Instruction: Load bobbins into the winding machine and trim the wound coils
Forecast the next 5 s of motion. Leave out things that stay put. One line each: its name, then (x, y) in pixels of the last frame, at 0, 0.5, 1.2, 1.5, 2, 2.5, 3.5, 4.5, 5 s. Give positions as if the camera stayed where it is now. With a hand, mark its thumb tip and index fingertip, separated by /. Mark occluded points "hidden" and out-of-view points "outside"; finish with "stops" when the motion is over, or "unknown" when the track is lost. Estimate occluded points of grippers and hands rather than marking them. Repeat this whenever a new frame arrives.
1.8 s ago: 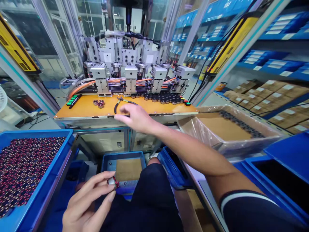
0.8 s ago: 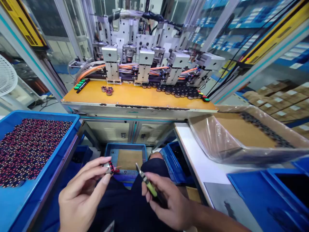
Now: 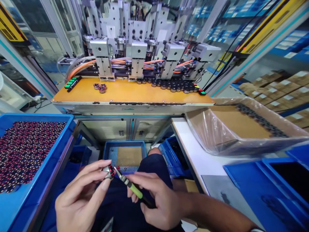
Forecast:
green and black cutting pliers: (135, 190) (135, 185) (142, 191) (138, 194) (136, 196) (136, 179) (128, 93) (127, 87) (126, 82)
red wire-wound coil: (110, 172) (111, 168) (109, 172) (110, 175) (108, 178) (106, 174) (2, 208) hidden hidden
red wire-wound coil: (102, 89) (102, 89) (102, 89) (102, 89) (102, 89) (102, 89) (102, 89) (102, 89) (85, 94)
left hand: (104, 180)/(107, 175) (107, 176)/(109, 172) (105, 183)/(93, 181) (104, 187)/(95, 185) (102, 189)/(94, 189) (103, 181)/(97, 174) (11, 200)/(9, 200) (84, 99)/(80, 94) (93, 87)/(84, 83)
right hand: (138, 210)/(121, 182) (139, 207)/(129, 198) (147, 225)/(129, 197) (142, 231)/(123, 199) outside/(125, 212) (137, 202)/(128, 195) (128, 81)/(136, 75) (124, 88)/(129, 90) (125, 84)/(128, 84)

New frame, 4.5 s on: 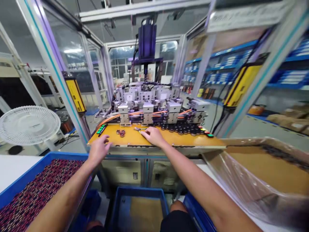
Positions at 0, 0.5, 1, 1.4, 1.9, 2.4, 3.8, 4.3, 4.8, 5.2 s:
red wire-wound coil: (122, 134) (114, 139) (114, 201) (121, 213) (129, 222) (133, 228) outside outside outside outside
left hand: (111, 142)/(108, 138) (120, 135)/(113, 131) (113, 209)/(98, 187) (121, 220)/(105, 193) (130, 229)/(114, 200) outside/(119, 204) outside/(142, 229) outside/(136, 228) outside outside/(136, 230)
right hand: (141, 133)/(144, 134) (141, 130)/(143, 129) (132, 198)/(127, 189) outside (135, 221)/(140, 223) (140, 222)/(146, 228) outside/(142, 221) (138, 222)/(145, 228) outside outside

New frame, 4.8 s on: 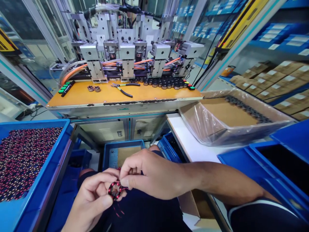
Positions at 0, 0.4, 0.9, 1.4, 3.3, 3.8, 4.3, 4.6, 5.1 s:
red wire-wound coil: (115, 190) (113, 189) (109, 196) (110, 194) hidden hidden (102, 177) (100, 178) (103, 173)
left hand: (113, 196)/(114, 183) (111, 199)/(111, 176) (104, 209)/(113, 186) (106, 204)/(116, 183) unknown
right hand: (123, 182)/(122, 192) (120, 186)/(122, 192) (128, 188)/(124, 182) (117, 197)/(119, 188) unknown

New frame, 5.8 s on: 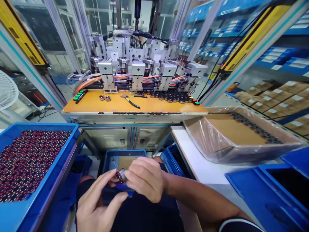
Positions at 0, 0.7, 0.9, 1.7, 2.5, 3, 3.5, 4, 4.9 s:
green and black cutting pliers: (132, 99) (132, 99) (132, 99) (132, 99) (144, 163) (130, 197) (131, 196) (138, 194) (132, 206)
red wire-wound coil: (121, 176) (118, 186) (114, 184) (111, 180) (102, 175) (104, 178) (106, 178) (103, 180) (104, 186)
left hand: (120, 189)/(114, 174) (117, 191)/(117, 185) (114, 191)/(117, 184) (110, 190)/(113, 186) (99, 184)/(100, 180) (101, 187)/(102, 183) (102, 188)/(105, 182) (100, 190)/(87, 186) (100, 200)/(88, 195)
right hand: (128, 180)/(126, 174) (128, 187)/(132, 193) (145, 173)/(144, 175) (126, 112)/(127, 106) (146, 169)/(135, 156) (134, 216)/(114, 186) (132, 213)/(118, 201) (142, 220)/(127, 206) outside/(119, 221)

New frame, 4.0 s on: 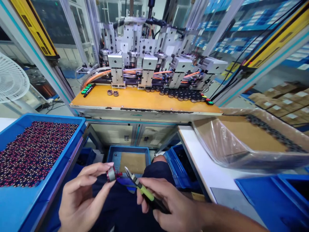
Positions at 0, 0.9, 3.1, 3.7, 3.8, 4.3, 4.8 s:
green and black cutting pliers: (146, 192) (140, 204) (136, 97) (136, 94) (136, 93) (139, 95) (139, 95)
red wire-wound coil: (111, 175) (112, 181) (28, 196) hidden hidden hidden hidden
copper wire-wound coil: (110, 92) (110, 92) (110, 92) (108, 92) (108, 92) (89, 142) (104, 179)
left hand: (107, 184)/(96, 180) (107, 194)/(97, 189) (40, 187)/(37, 186) (111, 89)/(107, 86) (110, 86)/(106, 83) (93, 144)/(74, 125) (106, 182)/(80, 162)
right hand: (149, 218)/(134, 203) outside/(126, 217) (135, 101)/(137, 99) (133, 97)/(136, 94) (133, 97)/(135, 94) (132, 95)/(132, 90) (137, 193)/(142, 202)

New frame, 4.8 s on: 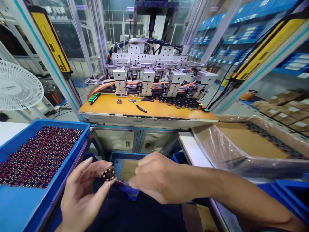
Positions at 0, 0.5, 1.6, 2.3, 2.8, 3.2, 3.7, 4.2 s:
copper wire-wound coil: (109, 174) (117, 178) (123, 183) (131, 193) (124, 193) (128, 192) (125, 194) (125, 198)
left hand: (110, 179)/(90, 157) (114, 184)/(100, 164) (122, 187)/(121, 175) (131, 202)/(133, 185) (121, 200)/(120, 180) (125, 200)/(124, 182) (125, 205)/(124, 186) (128, 214)/(127, 188)
right hand: (136, 187)/(141, 195) (117, 186)/(125, 174) (130, 178)/(135, 183) (135, 190)/(132, 175) (129, 177)/(134, 181) (136, 184)/(135, 190) (133, 190)/(135, 196) (133, 191)/(134, 199)

